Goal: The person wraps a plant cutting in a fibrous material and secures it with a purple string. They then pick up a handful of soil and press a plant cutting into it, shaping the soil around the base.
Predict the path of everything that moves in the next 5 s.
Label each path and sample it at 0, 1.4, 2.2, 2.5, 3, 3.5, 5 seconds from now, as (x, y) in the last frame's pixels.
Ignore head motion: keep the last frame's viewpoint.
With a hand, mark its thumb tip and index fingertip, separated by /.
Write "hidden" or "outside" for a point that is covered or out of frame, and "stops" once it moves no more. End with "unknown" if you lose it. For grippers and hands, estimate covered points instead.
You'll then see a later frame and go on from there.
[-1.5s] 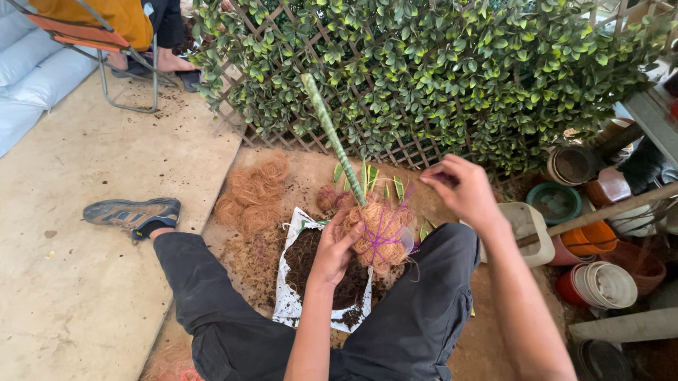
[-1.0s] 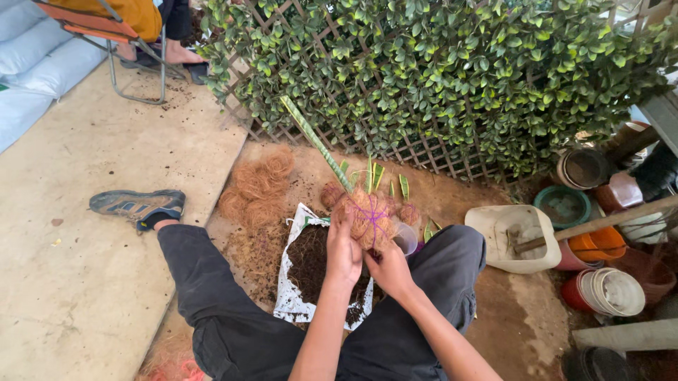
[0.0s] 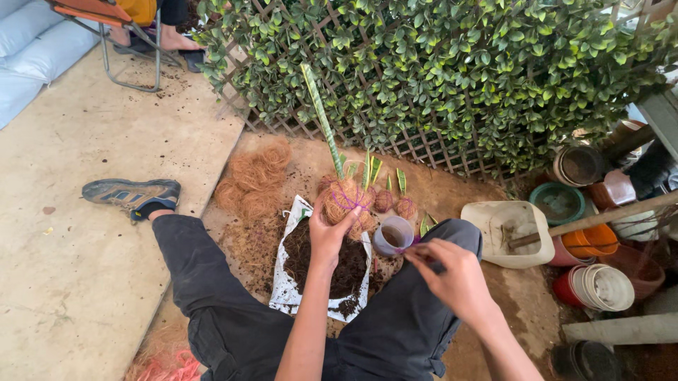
long plant cutting in a coconut fibre ball: (345, 202) (328, 209) (366, 228) (358, 227) (358, 231) (370, 234) (354, 228)
purple string: (373, 228) (397, 230) (388, 224) (376, 224) (401, 221) (395, 219) (364, 228)
left hand: (358, 210)/(337, 188) (328, 213)/(316, 190) (356, 228)/(369, 211) (349, 226)/(358, 210) (344, 230)/(364, 213) (356, 234)/(380, 211) (338, 229)/(367, 206)
right hand: (411, 260)/(413, 248) (412, 232)/(406, 228) (410, 224)/(407, 227) (437, 211)/(431, 203) (428, 213)/(425, 219) (430, 222)/(405, 205) (384, 237)/(375, 236)

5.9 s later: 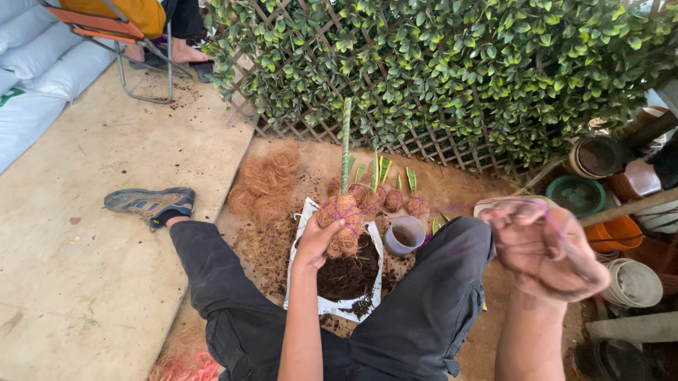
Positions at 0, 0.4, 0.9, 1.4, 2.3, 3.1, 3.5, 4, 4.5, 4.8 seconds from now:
long plant cutting in a coconut fibre ball: (341, 219) (335, 213) (352, 217) (357, 217) (376, 215) (363, 206) (386, 215) (389, 214) (412, 239) (387, 244)
purple string: (466, 207) (356, 214) (368, 218) (390, 219) (381, 216) (369, 205) (389, 214) (391, 214) (412, 240) (384, 240)
left hand: (343, 222)/(341, 206) (337, 217)/(329, 196) (351, 227)/(348, 202) (361, 227)/(352, 198) (385, 232)/(376, 200) (371, 221)/(360, 196) (388, 235)/(377, 199) (387, 232)/(375, 197) (394, 245)/(392, 218) (367, 239)/(373, 222)
right hand: (586, 256)/(549, 265) (416, 220)/(438, 188) (391, 226)/(394, 224) (441, 216)/(442, 222) (366, 258)/(365, 239) (382, 297)/(386, 294) (383, 259)/(380, 244) (383, 256)/(371, 244) (393, 203)/(388, 200) (391, 190)/(389, 186)

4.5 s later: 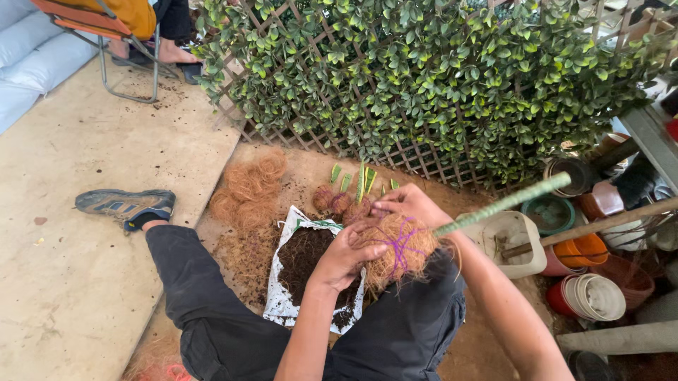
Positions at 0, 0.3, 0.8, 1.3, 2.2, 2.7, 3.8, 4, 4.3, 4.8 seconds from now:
long plant cutting in a coconut fibre ball: (400, 243) (376, 248) (354, 271) (348, 217) (321, 201) (389, 219) (386, 235) (376, 224) (358, 213) (356, 212)
purple string: (399, 244) (372, 244) (352, 272) (349, 216) (346, 212) (387, 221) (389, 237) (380, 223) (360, 212) (357, 203)
left hand: (383, 249)/(381, 223) (356, 242)/(362, 226) (338, 275)/(357, 245) (339, 220)/(330, 207) (306, 205)/(312, 197) (380, 230)/(373, 211) (390, 250)/(380, 221) (387, 239)/(369, 211) (359, 215)/(355, 204) (349, 210)/(353, 196)
right hand: (381, 209)/(376, 206) (381, 195)/(379, 191) (375, 213)/(373, 217) (373, 239)/(370, 235) (416, 247)/(409, 248) (370, 228)/(365, 223) (408, 191)/(409, 200) (397, 230)/(395, 235) (386, 271)/(377, 269) (391, 281)/(383, 279)

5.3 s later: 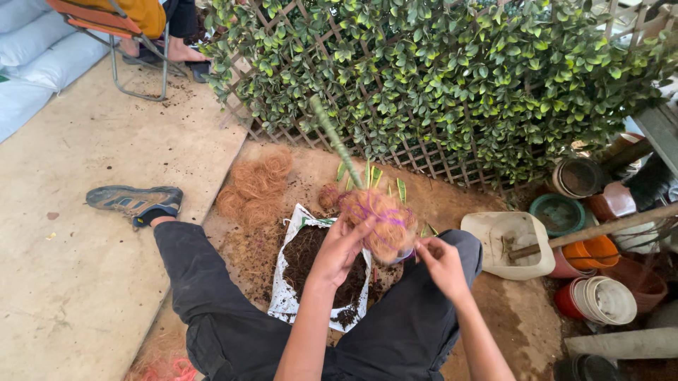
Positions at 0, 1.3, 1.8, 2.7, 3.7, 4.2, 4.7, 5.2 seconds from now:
long plant cutting in a coconut fibre ball: (376, 219) (355, 228) (340, 225) (351, 225) (376, 232) (372, 220) stops
purple string: (383, 219) (360, 228) (343, 224) (353, 225) (376, 235) (370, 224) stops
left hand: (371, 221)/(368, 200) (365, 241)/(350, 215) (345, 238)/(331, 223) (339, 228)/(331, 226) (317, 185)/(319, 184) (299, 185)/(300, 185) (287, 185)/(287, 184) (266, 183)/(267, 181)
right hand: (417, 244)/(413, 246) (443, 210)/(439, 209) (357, 317)/(341, 310) (347, 244)/(345, 226) (372, 243)/(384, 231) (338, 235)/(354, 221) (297, 272)/(298, 270) (261, 272)/(256, 260)

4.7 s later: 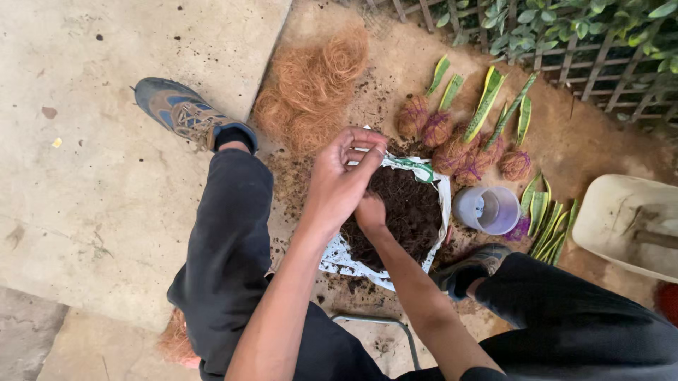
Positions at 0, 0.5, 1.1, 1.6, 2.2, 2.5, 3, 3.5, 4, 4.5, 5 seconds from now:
left hand: (380, 152)/(380, 145) (344, 147)/(345, 139) (350, 167)/(352, 158) (356, 166)/(357, 157) (386, 168)/(386, 160) (416, 169)/(415, 164) (398, 170)/(398, 162) (351, 163)/(352, 155) (335, 158)/(336, 151) (350, 160)/(351, 153) (362, 164)/(363, 156)
right hand: (357, 199)/(358, 194) (316, 211)/(311, 193) (355, 202)/(352, 195) (341, 218)/(335, 211) (386, 194)/(402, 176) (384, 198)/(387, 191) (418, 195)/(416, 193) (343, 216)/(339, 213) (361, 217)/(359, 209) (400, 210)/(414, 194) (391, 221)/(409, 204)

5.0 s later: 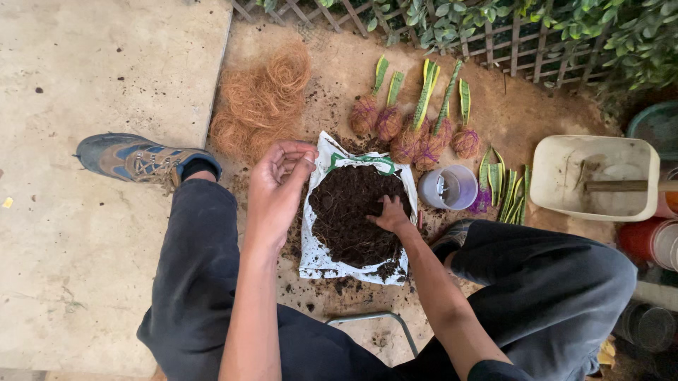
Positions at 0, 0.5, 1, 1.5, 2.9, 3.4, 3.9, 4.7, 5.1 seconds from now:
handful of dark soil: (386, 208) (387, 210) (383, 205) (390, 195) (411, 214) (398, 208) (405, 213) stops
left hand: (313, 160)/(313, 152) (298, 158)/(300, 152) (291, 161)/(293, 155) (305, 187)/(309, 181) (411, 221)/(392, 195) (413, 212)/(402, 201) (421, 221)/(409, 209) (422, 228)/(411, 212) (413, 217)/(406, 211)
right hand: (368, 219)/(381, 199) (379, 229)/(379, 201) (376, 218)/(380, 192) (381, 207)/(385, 184) (417, 186)/(397, 198) (405, 184)/(390, 196) (409, 185)/(389, 198) (415, 186)/(394, 197) (413, 191)/(392, 203)

